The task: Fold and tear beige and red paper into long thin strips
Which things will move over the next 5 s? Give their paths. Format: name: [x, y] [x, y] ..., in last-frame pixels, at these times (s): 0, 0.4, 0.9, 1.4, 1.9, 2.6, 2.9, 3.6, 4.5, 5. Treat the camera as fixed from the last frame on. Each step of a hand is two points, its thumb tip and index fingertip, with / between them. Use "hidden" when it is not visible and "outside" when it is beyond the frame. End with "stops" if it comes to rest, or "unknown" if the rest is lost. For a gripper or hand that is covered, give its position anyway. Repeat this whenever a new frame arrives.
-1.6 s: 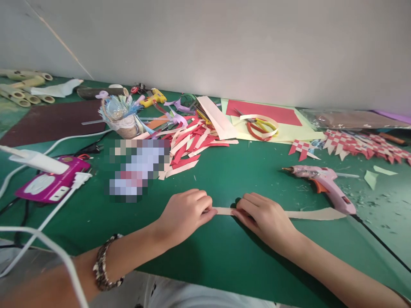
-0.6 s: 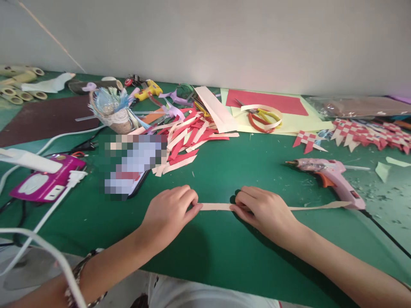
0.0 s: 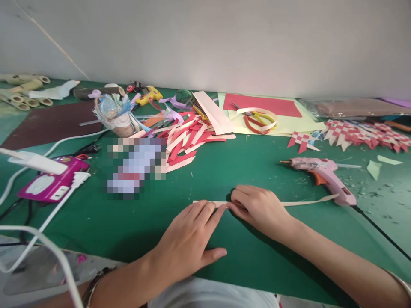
left hand: [228, 250]/[225, 209] [221, 254]/[218, 208] [217, 245]/[220, 207] [240, 259]/[234, 209] unknown
right hand: [230, 202]/[239, 208] [247, 203]/[257, 210] [263, 203]/[272, 209] [263, 203]/[273, 209] [279, 205]/[287, 209] [295, 205]/[301, 210] [297, 206]/[304, 210] [303, 205]/[313, 211] [317, 202]/[325, 211] [286, 224]/[281, 191]

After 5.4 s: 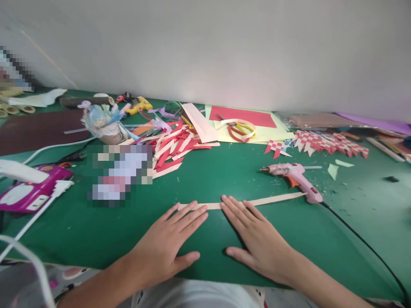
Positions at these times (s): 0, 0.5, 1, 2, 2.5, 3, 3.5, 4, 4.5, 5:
long beige paper strip: [243, 204] [240, 204] [236, 206] [237, 202] [219, 205] [220, 209] [216, 211] [184, 213] [201, 221] [192, 218]
left hand: [199, 255]/[210, 216] [195, 253]/[208, 216] [176, 248]/[190, 215] [153, 174]/[149, 155] [214, 215]/[213, 196] [212, 204]/[203, 211] [201, 207]/[194, 224] [181, 210]/[170, 227] [198, 217]/[188, 237] [207, 216]/[205, 219]
right hand: [227, 251]/[220, 206] [279, 237]/[275, 205] [282, 228]/[279, 203] [234, 204]/[231, 207] [221, 199]/[225, 210] [221, 205]/[225, 215] [238, 210]/[244, 217] [278, 192]/[280, 197] [229, 208]/[235, 223] [219, 218]/[229, 233]

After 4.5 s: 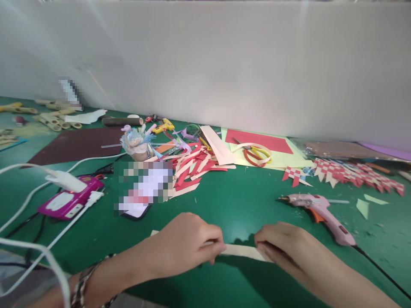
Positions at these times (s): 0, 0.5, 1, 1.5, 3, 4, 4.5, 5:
long beige paper strip: [226, 249] [216, 245] [224, 240] [235, 248] [227, 257] [238, 269] [239, 256] [250, 268]
left hand: [224, 245]/[214, 266] [233, 245]/[229, 247] [212, 229]/[205, 240] [183, 224]/[185, 223] [223, 251]/[214, 275] [228, 266]/[219, 277] [191, 239]/[188, 254] [185, 230]/[196, 224]
right hand: [256, 239]/[261, 257] [245, 249]/[255, 268] [250, 246]/[261, 266] unknown

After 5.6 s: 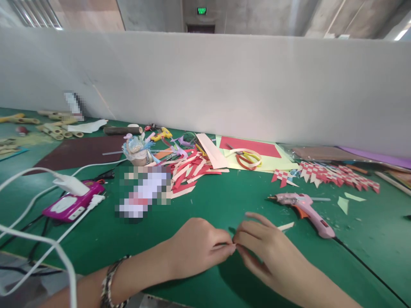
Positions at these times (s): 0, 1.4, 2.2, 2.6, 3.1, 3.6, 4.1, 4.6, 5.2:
long beige paper strip: [231, 244] [234, 237] [231, 243] [216, 242] [223, 245] [226, 219] [221, 234] [222, 229] [205, 222]
left hand: [232, 248]/[223, 258] [138, 182]/[137, 172] [133, 194]/[136, 185] [216, 244]/[215, 242] [216, 242]/[213, 254] [172, 198]/[168, 210] [219, 215]/[212, 223] [233, 229]/[224, 241] [210, 217]/[202, 233]
right hand: [245, 242]/[241, 253] [260, 237]/[268, 250] [260, 241]/[266, 256] [237, 240]/[242, 252] [232, 243]/[245, 259] [262, 227]/[269, 241] [237, 230]/[241, 242] [245, 230]/[245, 239] [301, 206]/[295, 211]

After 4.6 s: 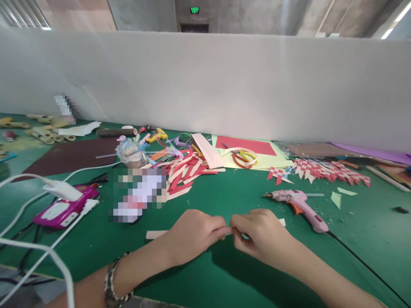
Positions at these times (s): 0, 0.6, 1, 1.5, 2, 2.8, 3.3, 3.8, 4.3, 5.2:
long beige paper strip: [218, 230] [200, 223] [214, 227] [218, 228] [230, 206] [217, 243] [222, 225] [215, 217] [211, 231] [224, 235]
left hand: [228, 229]/[220, 241] [206, 218]/[198, 235] [215, 221]/[209, 234] [219, 222]/[212, 230] [151, 197]/[148, 208] [242, 208]/[215, 214] [244, 189]/[219, 196] [243, 182]/[227, 193] [224, 159]/[218, 170] [224, 161]/[218, 175]
right hand: [241, 229]/[241, 238] [295, 204]/[290, 208] [245, 224]/[241, 223] [226, 228]/[233, 241] [263, 221]/[272, 238] [230, 191]/[237, 182] [229, 158]/[226, 160] [237, 150]/[228, 157] [222, 170]/[234, 181] [223, 163]/[229, 180]

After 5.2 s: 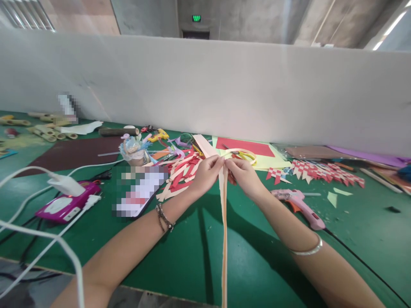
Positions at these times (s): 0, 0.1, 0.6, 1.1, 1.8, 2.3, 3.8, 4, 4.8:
long beige paper strip: [225, 228] [226, 228] [219, 228] [220, 227] [224, 225] [217, 217] [218, 200] [217, 192] [217, 188]

